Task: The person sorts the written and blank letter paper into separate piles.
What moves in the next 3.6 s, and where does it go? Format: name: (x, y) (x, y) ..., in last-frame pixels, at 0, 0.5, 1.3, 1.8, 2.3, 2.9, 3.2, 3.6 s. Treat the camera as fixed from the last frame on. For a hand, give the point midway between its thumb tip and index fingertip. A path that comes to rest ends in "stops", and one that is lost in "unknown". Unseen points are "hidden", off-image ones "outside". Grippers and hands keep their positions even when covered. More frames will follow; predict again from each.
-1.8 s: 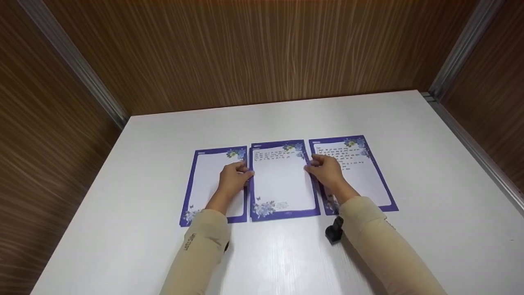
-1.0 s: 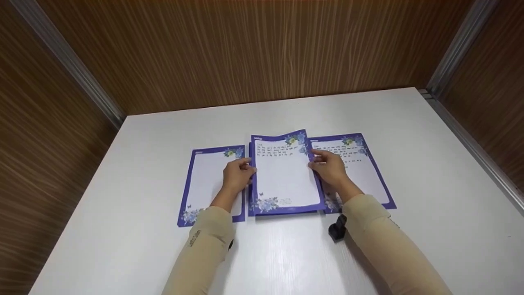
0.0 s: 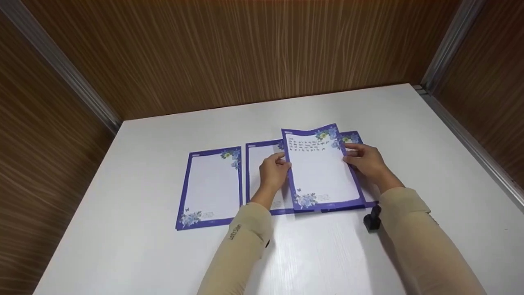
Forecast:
written purple-bordered letter paper: (320, 168) (335, 170) (343, 172) stops
left hand: (292, 156) (306, 156) (314, 161) (313, 164) (313, 159) (296, 156) (285, 155) (270, 156)
right hand: (348, 149) (362, 150) (371, 152) (374, 153) (380, 148) (364, 143) (351, 145) (331, 147)

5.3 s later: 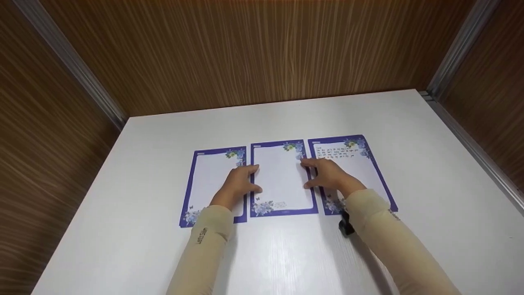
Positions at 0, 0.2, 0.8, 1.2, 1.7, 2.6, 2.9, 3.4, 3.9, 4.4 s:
blank purple-bordered letter paper: (282, 177) (282, 177) (282, 177) (282, 177) (282, 178) (279, 172) (274, 171) (258, 172) (242, 174) (229, 176)
left hand: (265, 175) (266, 176) (266, 177) (266, 177) (261, 170) (253, 162) (249, 160) (234, 160) (218, 162) (205, 164)
right hand: (306, 172) (306, 173) (305, 173) (305, 173) (305, 170) (310, 159) (305, 158) (290, 159) (275, 161) (263, 164)

